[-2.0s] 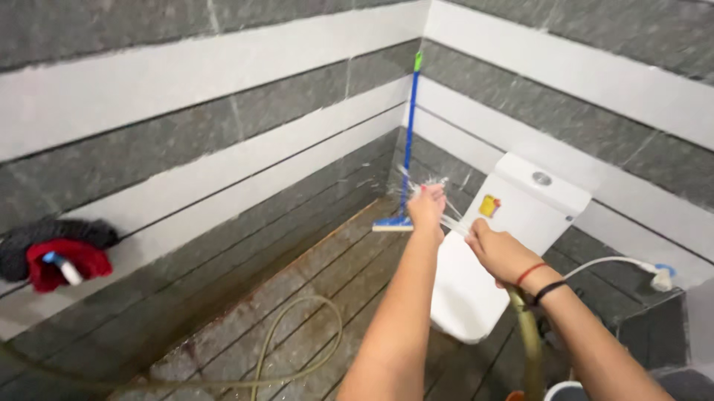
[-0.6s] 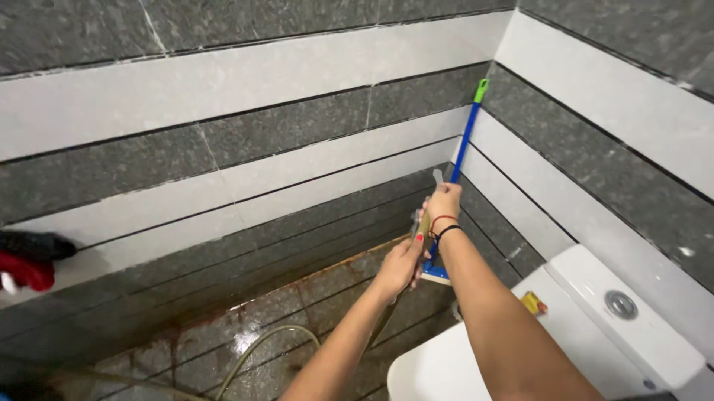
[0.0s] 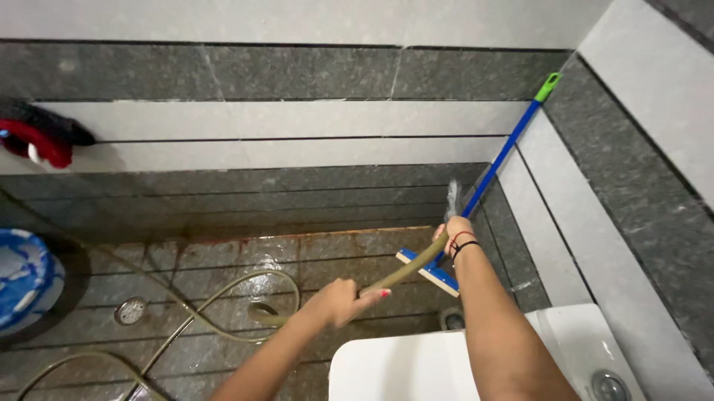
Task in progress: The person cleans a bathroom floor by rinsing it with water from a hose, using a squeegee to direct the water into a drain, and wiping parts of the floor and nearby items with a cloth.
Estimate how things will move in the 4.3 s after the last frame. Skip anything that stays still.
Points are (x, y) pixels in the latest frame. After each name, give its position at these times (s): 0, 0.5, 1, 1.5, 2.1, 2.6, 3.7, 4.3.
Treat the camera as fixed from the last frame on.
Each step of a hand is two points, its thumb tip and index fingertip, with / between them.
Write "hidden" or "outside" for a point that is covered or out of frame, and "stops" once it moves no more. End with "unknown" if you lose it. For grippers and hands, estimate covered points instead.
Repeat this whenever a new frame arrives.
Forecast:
long olive-green water hose: (385, 283) (300, 319) (297, 318) (249, 343) (235, 357) (234, 361) (248, 379) (258, 379)
left hand: (383, 297)/(344, 314) (399, 300)/(362, 315) (390, 300)/(356, 316) (350, 318)/(322, 337) (350, 326)/(325, 347) (348, 330)/(325, 353) (233, 348)/(226, 366) (243, 346)/(231, 364)
right hand: (451, 222)/(447, 222) (454, 240)/(451, 241) (447, 254)/(443, 256) (381, 259)/(385, 266) (373, 253)/(370, 258) (365, 265)/(364, 269) (358, 270)/(356, 273) (377, 266)/(377, 270)

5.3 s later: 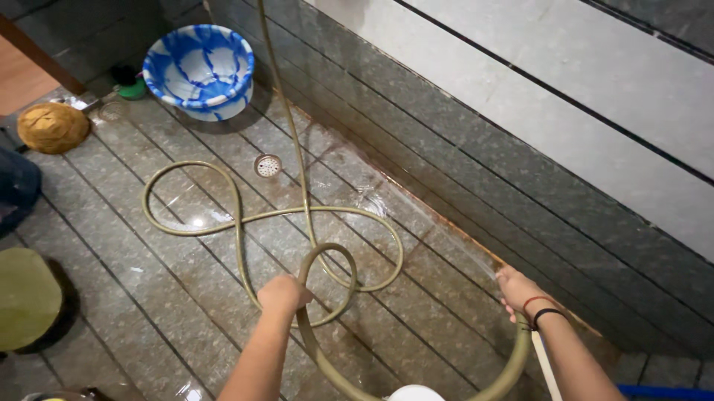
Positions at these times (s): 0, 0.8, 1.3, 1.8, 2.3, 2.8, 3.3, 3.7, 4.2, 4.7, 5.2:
long olive-green water hose: (303, 319) (304, 326) (314, 326) (346, 327) (357, 330) (379, 335) (407, 324) (406, 324) (403, 327) (395, 328) (393, 330)
left hand: (303, 297)/(295, 292) (302, 300)/(293, 293) (315, 301)/(304, 293) (347, 303)/(332, 295) (369, 299)/(350, 291) (391, 311)/(376, 293) (426, 295)/(399, 284) (426, 292)/(400, 281) (425, 295)/(400, 287) (418, 298)/(393, 288) (416, 297)/(392, 288)
right hand: (500, 277)/(496, 282) (484, 265)/(483, 271) (523, 318)/(525, 333) (561, 386)/outside outside outside outside outside outside outside outside

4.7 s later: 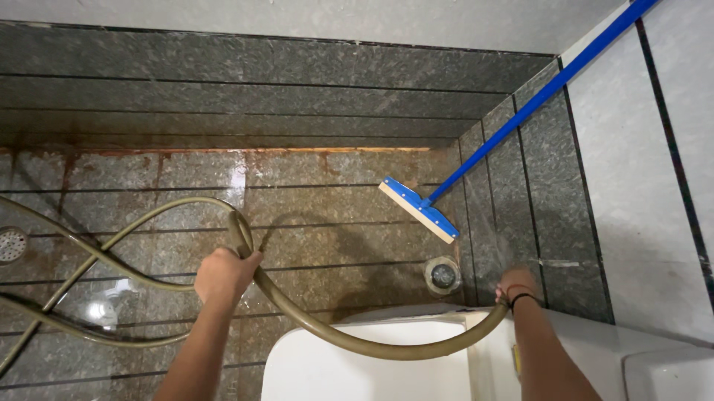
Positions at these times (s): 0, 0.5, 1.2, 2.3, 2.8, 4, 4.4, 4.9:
long olive-green water hose: (271, 291) (269, 295) (239, 293) (481, 251) (556, 238) outside outside outside
left hand: (260, 255)/(234, 265) (257, 256)/(232, 265) (232, 252)/(212, 266) outside/(266, 17) outside outside outside outside
right hand: (504, 274)/(497, 279) (493, 255)/(486, 263) (464, 239)/(458, 243) outside unknown

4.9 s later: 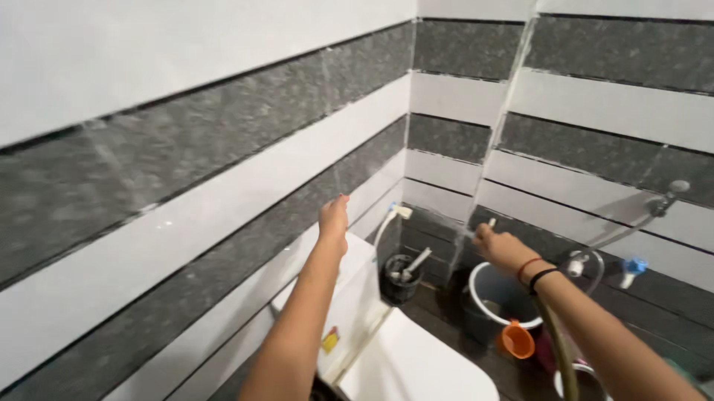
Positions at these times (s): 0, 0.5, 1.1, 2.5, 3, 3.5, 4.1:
long olive-green water hose: (561, 356) (566, 400) outside (466, 400) outside outside outside
left hand: (344, 198)/(350, 200) (437, 280)/(439, 289) (475, 357)/(484, 377) (443, 337)/(443, 341) (438, 346)/(437, 352) (434, 356)/(432, 362) (447, 367)/(437, 362)
right hand: (475, 237)/(482, 234) (501, 341)/(507, 339) (477, 355)/(482, 357) (459, 344)/(459, 349) outside outside outside

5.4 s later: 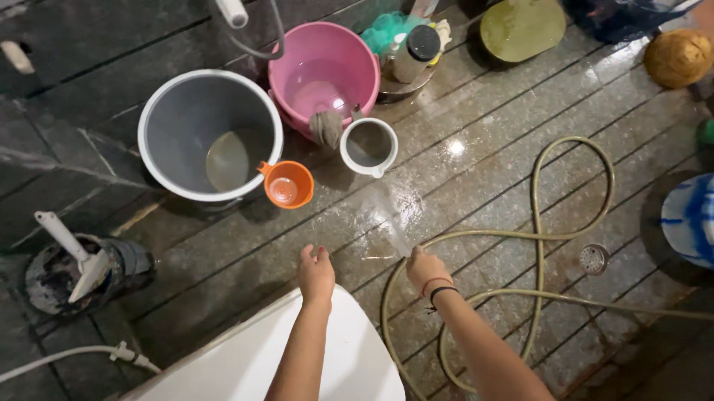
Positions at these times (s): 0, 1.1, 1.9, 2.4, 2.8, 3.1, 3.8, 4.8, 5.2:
long olive-green water hose: (491, 233) (500, 232) (540, 244) (533, 237) (536, 235) (532, 232) (549, 259) (566, 265) (568, 258)
left hand: (322, 247)/(312, 245) (337, 248)/(327, 244) (390, 245)/(379, 239) (399, 245)/(390, 239) (403, 246)/(394, 240) (403, 245)/(395, 240) (417, 226)/(414, 224) (429, 238)/(426, 235) (434, 240)/(432, 236)
right hand: (411, 257)/(416, 256) (400, 254)/(403, 253) (453, 250)/(454, 251) (498, 269)/(501, 268) (437, 270)/(439, 267) (463, 280)/(463, 280) (477, 241)/(483, 244) (532, 263)/(536, 266) (540, 275)/(544, 279)

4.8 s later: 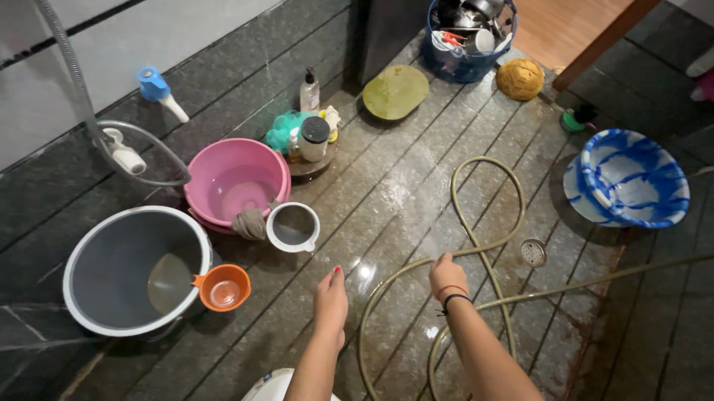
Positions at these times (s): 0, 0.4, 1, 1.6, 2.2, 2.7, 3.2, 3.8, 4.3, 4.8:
long olive-green water hose: (463, 253) (465, 247) (463, 242) (460, 247) (482, 262) (476, 251) (449, 265) (444, 260) (427, 285) (404, 285)
left hand: (337, 271)/(339, 269) (342, 271)/(344, 269) (352, 270)/(353, 270) (371, 280)/(372, 278) (419, 317)/(414, 312) (431, 300)/(425, 292) (439, 273)/(443, 266) (445, 269)/(449, 267) (420, 282)/(423, 276) (393, 283)/(386, 271)
right hand: (438, 261)/(444, 262) (450, 269)/(456, 271) (472, 278)/(478, 280) (470, 286)/(477, 287) (499, 329)/(500, 324) (488, 303)/(490, 301) (463, 301)/(467, 298) (459, 318)/(461, 314) (451, 323)/(453, 317) (447, 318)/(449, 312)

